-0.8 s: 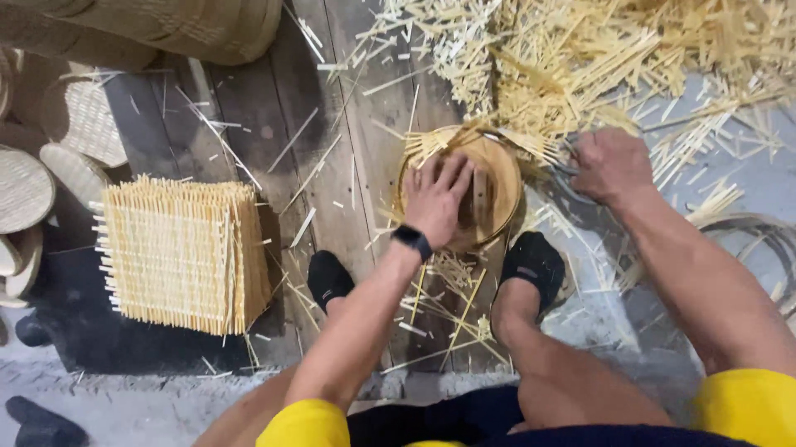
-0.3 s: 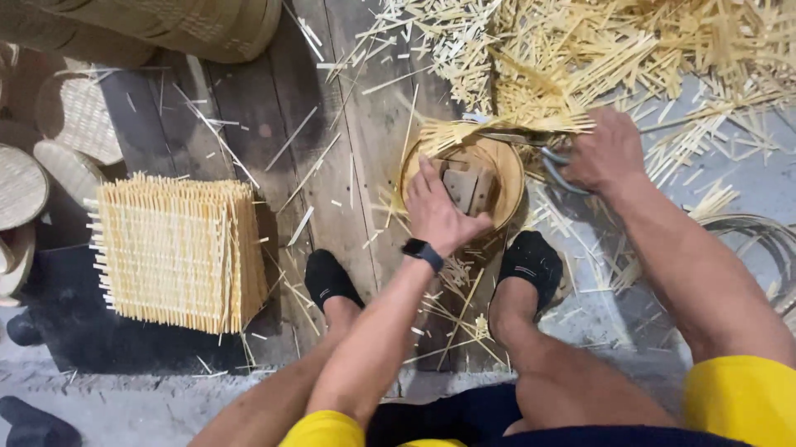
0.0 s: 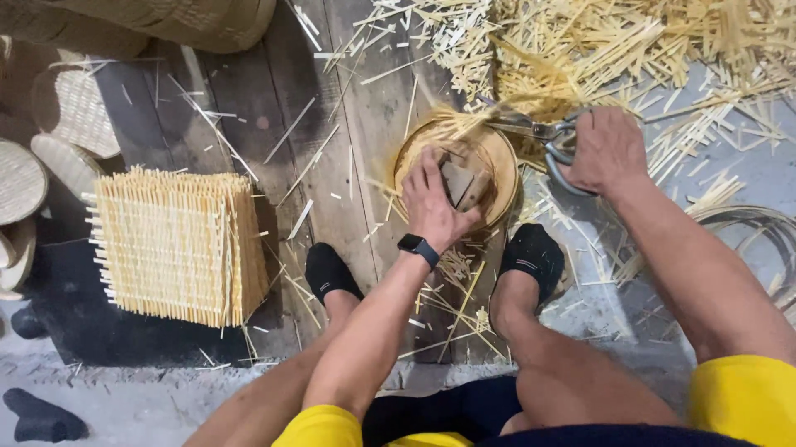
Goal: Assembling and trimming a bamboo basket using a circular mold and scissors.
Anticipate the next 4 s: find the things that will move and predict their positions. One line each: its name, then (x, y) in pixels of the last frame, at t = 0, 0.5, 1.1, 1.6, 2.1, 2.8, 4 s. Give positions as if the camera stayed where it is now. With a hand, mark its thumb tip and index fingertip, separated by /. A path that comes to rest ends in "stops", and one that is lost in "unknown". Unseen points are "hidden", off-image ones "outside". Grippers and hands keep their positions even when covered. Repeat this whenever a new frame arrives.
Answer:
large metal scissors: (545, 133) (544, 138) (527, 143) (534, 146) (525, 153) (637, 80) (637, 80)
round wooden mold with block handle: (459, 176) (461, 180) (453, 185) (451, 184) (455, 192) (455, 198) (463, 173)
round woven bamboo tray: (456, 178) (457, 180) (449, 185) (448, 185) (453, 191) (455, 195) (462, 179)
left hand: (474, 210)/(426, 144) (462, 221)/(448, 144) (456, 236)/(464, 153) (449, 219)/(462, 157) (440, 215)/(481, 184) (436, 139)/(433, 140) (423, 218)/(428, 215)
right hand: (551, 158)/(588, 126) (561, 154)/(586, 137) (551, 153)/(567, 149) (563, 150)/(573, 136) (542, 164)/(575, 135) (512, 179)/(515, 171) (509, 208)/(505, 210)

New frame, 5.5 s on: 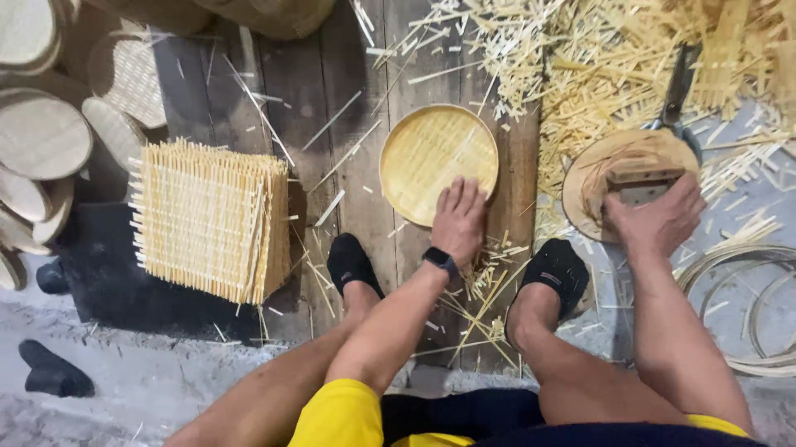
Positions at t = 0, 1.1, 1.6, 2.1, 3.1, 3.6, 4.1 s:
round woven bamboo tray: (438, 165) outside outside outside hidden hidden hidden
tall stack of bamboo trays: (267, 15) (267, 15) outside outside outside hidden hidden
left hand: (477, 217)/(476, 190) outside (333, 73)/(257, 61) outside outside (225, 229)/(182, 175) (331, 419)/(308, 391)
right hand: (614, 198)/(686, 176) (619, 206)/(696, 188) (529, 126)/(543, 60) (405, 49)/outside (407, 37)/outside (711, 45)/outside (747, 393)/outside

